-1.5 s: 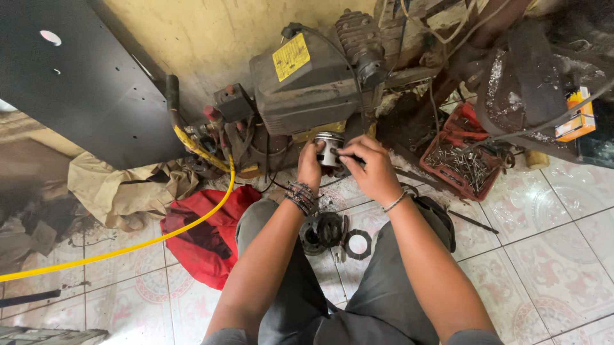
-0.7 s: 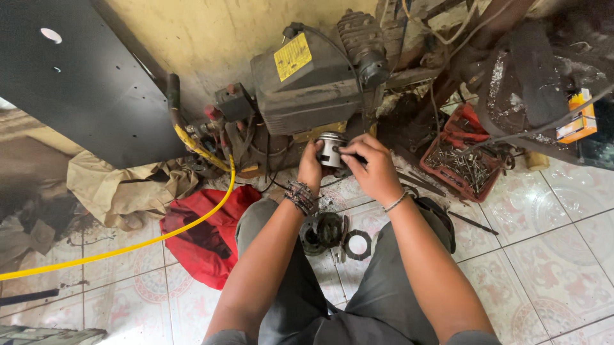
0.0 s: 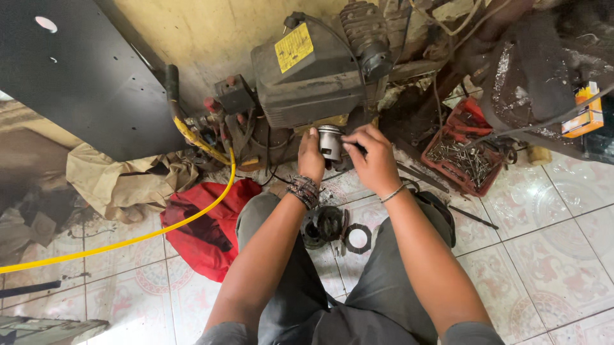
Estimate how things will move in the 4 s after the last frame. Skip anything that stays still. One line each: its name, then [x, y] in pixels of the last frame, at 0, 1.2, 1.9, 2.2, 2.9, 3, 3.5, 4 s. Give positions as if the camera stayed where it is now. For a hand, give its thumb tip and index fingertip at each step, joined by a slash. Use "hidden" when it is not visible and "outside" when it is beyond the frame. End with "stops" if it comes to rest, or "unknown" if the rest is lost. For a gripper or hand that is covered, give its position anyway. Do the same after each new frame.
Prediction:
silver metal piston: [330, 143] [334, 142] [334, 144] [336, 141] [334, 145] [333, 145] [334, 147] [340, 151]
left hand: [316, 130]/[313, 132] [321, 132]/[311, 135] [322, 134]/[312, 137] [329, 131]/[313, 136] [327, 127]/[336, 138] [323, 126]/[335, 140] [327, 130]/[331, 138] [332, 133]/[336, 143]

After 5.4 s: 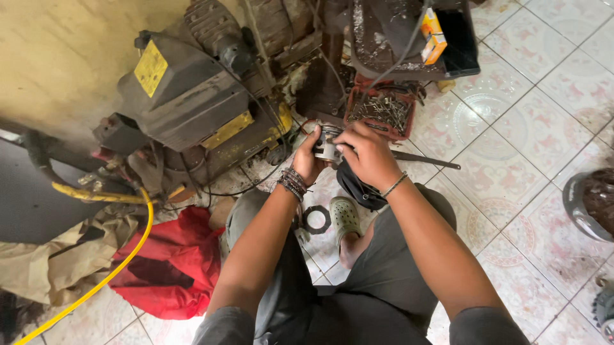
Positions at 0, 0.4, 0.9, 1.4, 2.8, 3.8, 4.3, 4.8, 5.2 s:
silver metal piston: [329, 144] [282, 144] [241, 157] [233, 158] [245, 157] stops
left hand: [322, 126]/[338, 136] [266, 132]/[286, 135] [219, 146]/[252, 147] [212, 146]/[236, 151] [222, 140]/[227, 144] [226, 144]/[234, 147] [225, 142]/[231, 145] [228, 144]/[235, 149] [229, 142]/[228, 145]
right hand: [342, 149]/[339, 149] [294, 147]/[288, 147] [251, 154]/[246, 154] [242, 157]/[238, 159] [251, 162]/[249, 163] [253, 156]/[250, 159] stops

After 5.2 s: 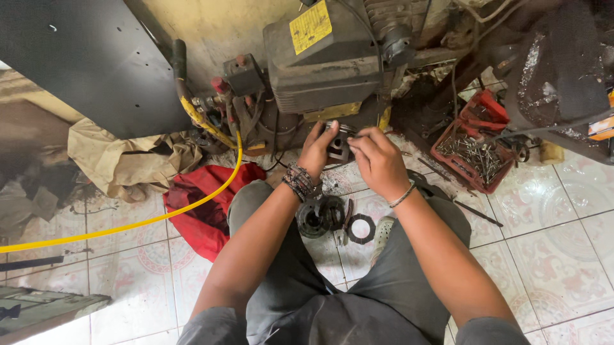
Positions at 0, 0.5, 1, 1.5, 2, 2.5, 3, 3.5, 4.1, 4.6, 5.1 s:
left hand: [340, 127]/[328, 126] [322, 123]/[323, 124] [326, 124]/[324, 125] [327, 123]/[320, 126] [327, 126]/[319, 129] [326, 124]/[318, 127] [325, 124]/[318, 129] [327, 126]/[317, 129] [328, 126]/[317, 129] [330, 127]/[317, 129] [313, 113]/[316, 116]
right hand: [355, 150]/[351, 149] [353, 152]/[349, 149] [353, 151]/[349, 150] [352, 151]/[347, 151] [354, 151]/[349, 150] [355, 150]/[350, 149] [355, 150]/[349, 148] [353, 151]/[348, 149] [354, 149]/[349, 148] [355, 151]/[349, 150] [367, 144]/[362, 140]

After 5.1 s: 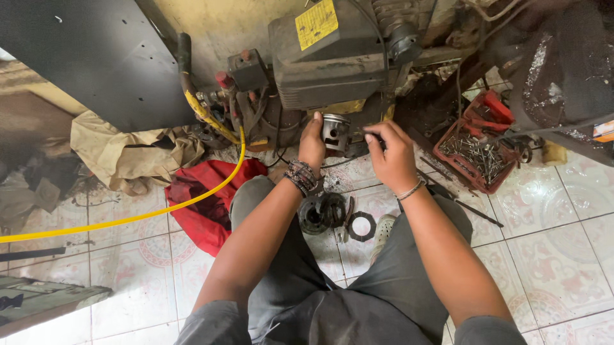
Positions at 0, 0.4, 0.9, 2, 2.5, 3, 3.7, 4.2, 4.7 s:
silver metal piston: [335, 132] [342, 136] [343, 138] [337, 132] [335, 128] [340, 127] [366, 152] [370, 160] [369, 170]
small dark piece of sandpaper: [372, 138] [365, 137] [357, 141] [362, 143] [358, 142] [359, 128] [383, 162] hidden hidden
left hand: [318, 108]/[321, 112] [334, 112]/[328, 117] [338, 117]/[331, 122] [325, 119]/[328, 116] [322, 111]/[341, 121] [322, 111]/[339, 115] [351, 126]/[364, 125] [364, 139]/[377, 141] [361, 146]/[375, 151]
right hand: [372, 140]/[366, 137] [362, 137]/[357, 134] [358, 142]/[352, 140] [360, 146]/[355, 142] [352, 149]/[350, 137] [361, 137]/[352, 125] [380, 174]/[379, 155] [381, 187]/[379, 168] [381, 192]/[378, 173]

